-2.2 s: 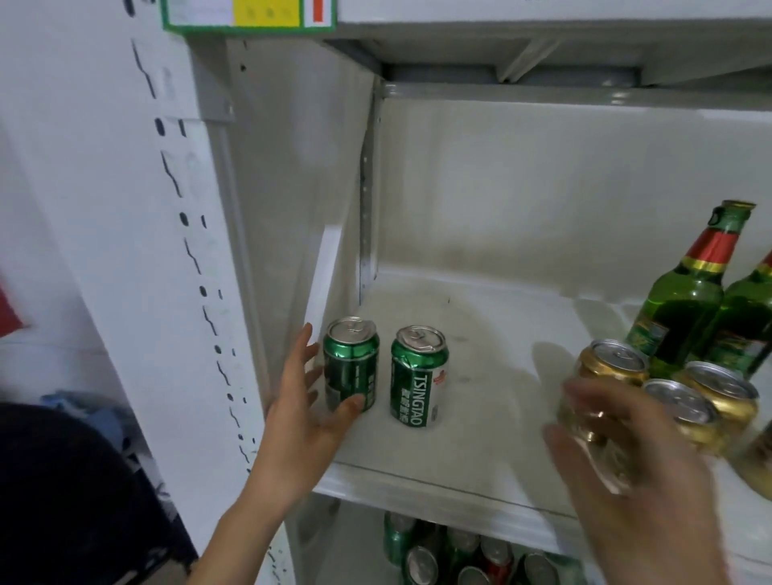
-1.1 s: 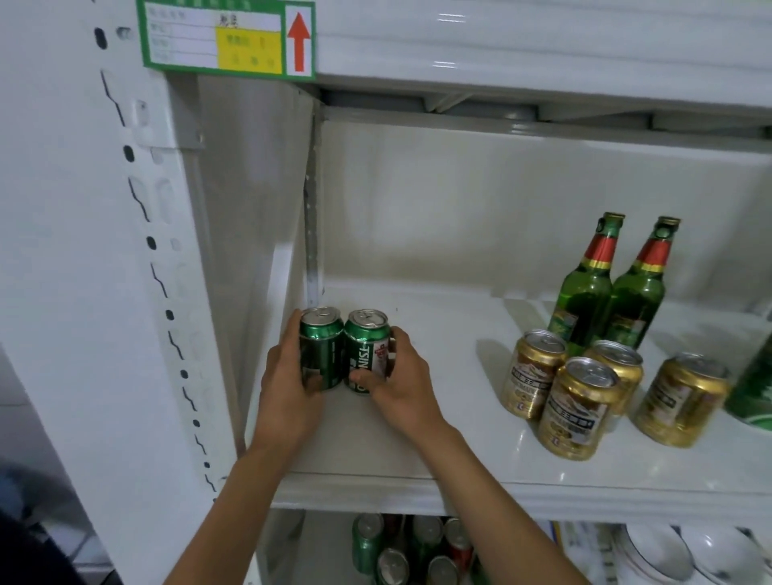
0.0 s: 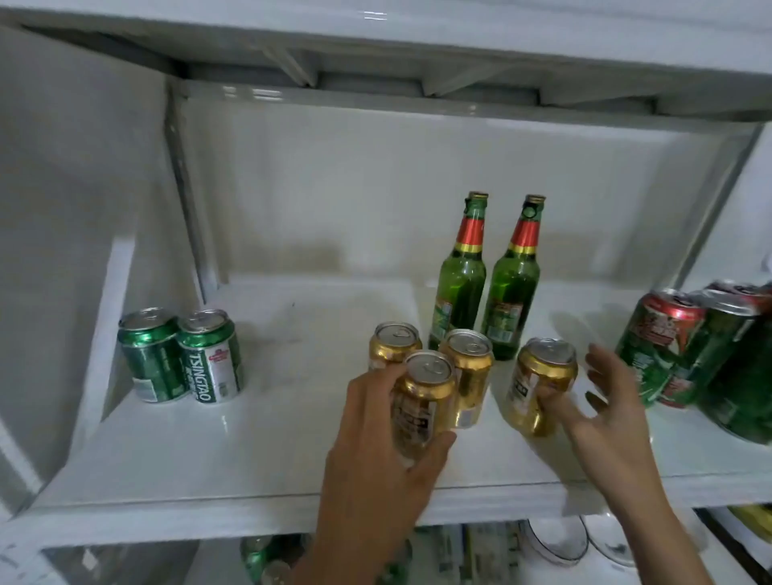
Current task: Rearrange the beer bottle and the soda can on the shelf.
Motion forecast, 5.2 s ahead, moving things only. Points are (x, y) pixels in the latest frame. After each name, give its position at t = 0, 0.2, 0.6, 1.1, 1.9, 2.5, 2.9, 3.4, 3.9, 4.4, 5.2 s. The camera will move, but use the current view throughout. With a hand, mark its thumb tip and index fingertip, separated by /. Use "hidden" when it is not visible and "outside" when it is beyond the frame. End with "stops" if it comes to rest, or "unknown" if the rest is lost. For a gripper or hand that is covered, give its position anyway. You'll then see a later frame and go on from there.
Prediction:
gold beer can: (423, 404) (426, 400) (386, 397) (384, 405) (388, 410) (349, 386) (332, 370) (332, 370) (338, 363) stops
gold beer can: (540, 386) (541, 386) (549, 396) (475, 418) (461, 417) (406, 385) (386, 369) (387, 369) (398, 369) stops
gold beer can: (393, 352) (393, 352) (393, 352) (393, 352) (397, 345) (351, 325) (336, 314) (336, 314) (347, 314) stops
gold beer can: (466, 376) (466, 376) (466, 376) (466, 376) (452, 350) (401, 326) (385, 315) (384, 314) (391, 332) stops
green glass beer bottle: (461, 277) (461, 277) (461, 277) (461, 277) (461, 277) (461, 277) (461, 277) (461, 277) (461, 277) (464, 285) (473, 299)
green glass beer bottle: (515, 281) (515, 281) (515, 281) (515, 281) (515, 281) (515, 281) (515, 281) (515, 281) (515, 281) (518, 283) (529, 299)
left hand: (455, 434)/(415, 366) (484, 427)/(420, 353) (423, 431)/(386, 361) (413, 435)/(374, 362) (387, 454)/(378, 334) (351, 430)/(339, 317) (335, 415)/(332, 311) (344, 419)/(305, 313) (418, 340)/(405, 266) (492, 260)/(451, 224) (500, 267)/(482, 262)
right hand: (540, 392)/(582, 348) (522, 403)/(539, 359) (528, 417)/(553, 365) (439, 445)/(492, 383) (465, 465)/(456, 355) (413, 428)/(399, 336) (385, 409)/(384, 321) (390, 416)/(415, 325) (541, 370)/(543, 347) (500, 307)/(522, 269) (508, 324)/(521, 290)

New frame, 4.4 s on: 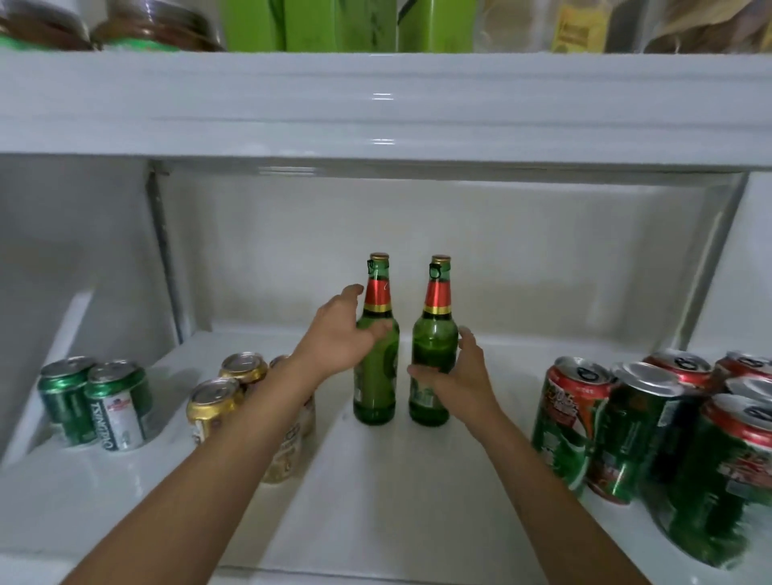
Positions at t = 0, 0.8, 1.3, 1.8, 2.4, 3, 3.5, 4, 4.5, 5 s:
green glass beer bottle: (376, 344) (375, 360) stops
green glass beer bottle: (434, 344) (431, 363) (429, 362) (440, 363) stops
tall green and red can: (632, 432) (632, 432) (632, 432) (632, 432) (647, 444) (651, 449) (668, 442) (684, 322) (572, 430) (578, 476)
tall green and red can: (753, 390) (753, 390) (753, 390) (753, 390) outside outside outside outside outside outside
left hand: (391, 320)/(362, 283) (392, 329)/(383, 322) (399, 344)/(376, 311) (551, 420)/(564, 386) (672, 447)/(671, 362) (653, 452)/(676, 392) (633, 433)/(670, 387) (649, 367)/(631, 280) (591, 478)/(554, 414) (586, 531)/(554, 459)
right hand: (408, 369)/(441, 329) (405, 388)/(432, 352) (414, 415)/(430, 377) outside/(686, 582) outside/(723, 363) outside/(753, 418) outside outside outside outside

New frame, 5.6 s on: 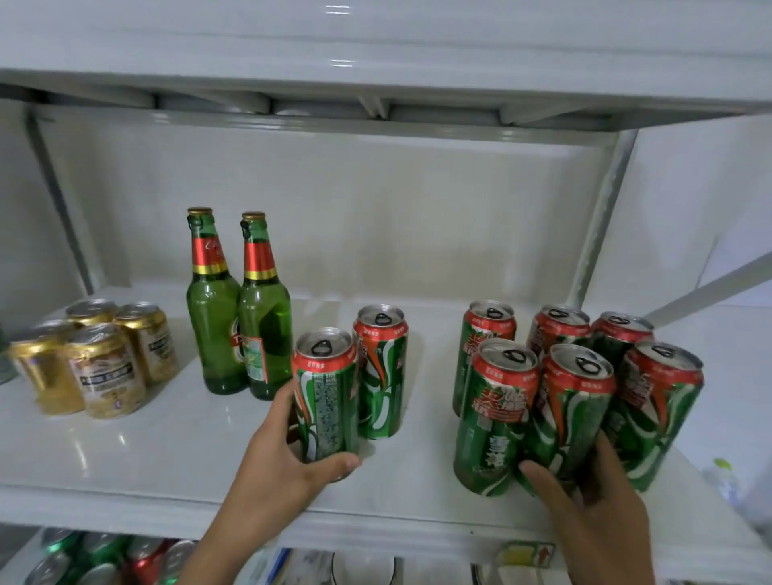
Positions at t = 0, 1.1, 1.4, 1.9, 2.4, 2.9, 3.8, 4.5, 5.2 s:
tall green and red can: (380, 370) (395, 346) (403, 336) (405, 299) stops
tall green and red can: (326, 402) (347, 340) (355, 331) (355, 291) stops
tall green and red can: (566, 416) (567, 424) (567, 424) (567, 424) (567, 419) (456, 401) (399, 363) stops
tall green and red can: (495, 417) (495, 417) (495, 417) (495, 417) (495, 410) (347, 380) (352, 359) (344, 314) (344, 314)
left hand: (359, 467)/(329, 381) (358, 390)/(341, 332) (360, 377)/(346, 321) (357, 416)/(357, 381) (525, 477)/(479, 380) (375, 440)/(335, 364) (365, 401)/(341, 343) (486, 406)/(491, 343) (511, 373)/(466, 305)
right hand: (516, 465)/(578, 415) (374, 385)/(390, 356) (384, 374)/(401, 351) (407, 520)/(409, 470) (512, 464)/(583, 415) (422, 455)/(466, 397) (368, 399)/(411, 364) (632, 439)/(679, 435) (596, 441)/(651, 409)

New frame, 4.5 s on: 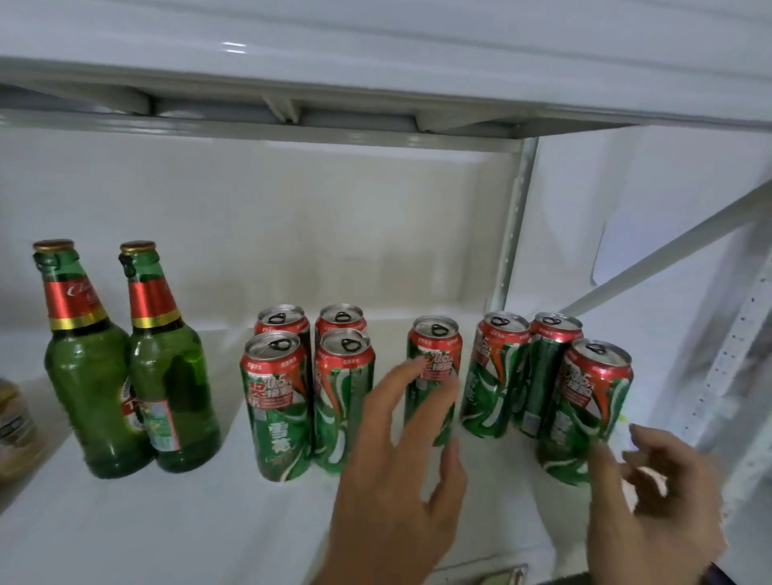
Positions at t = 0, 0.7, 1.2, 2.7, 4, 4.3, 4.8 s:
tall green and red can: (432, 376) (430, 370) (255, 477) (263, 459) stops
tall green and red can: (584, 411) (585, 417) (402, 468) (340, 451) stops
tall green and red can: (495, 374) (495, 374) (495, 374) (495, 374) (429, 369) (417, 363) (409, 358)
tall green and red can: (545, 372) (545, 372) (545, 372) (545, 372) (517, 379) (498, 375) (482, 367)
left hand: (449, 443)/(449, 376) (461, 390)/(408, 325) (330, 555)/(236, 415) (534, 467)/(540, 434) (450, 393)/(408, 341) (435, 385)/(387, 335) (427, 385)/(370, 338)
right hand: (583, 441)/(623, 432) (548, 445)/(588, 403) (357, 551)/(418, 433) (586, 408)/(611, 389) (477, 408)/(484, 363) (459, 405)/(471, 361) (445, 398)/(460, 355)

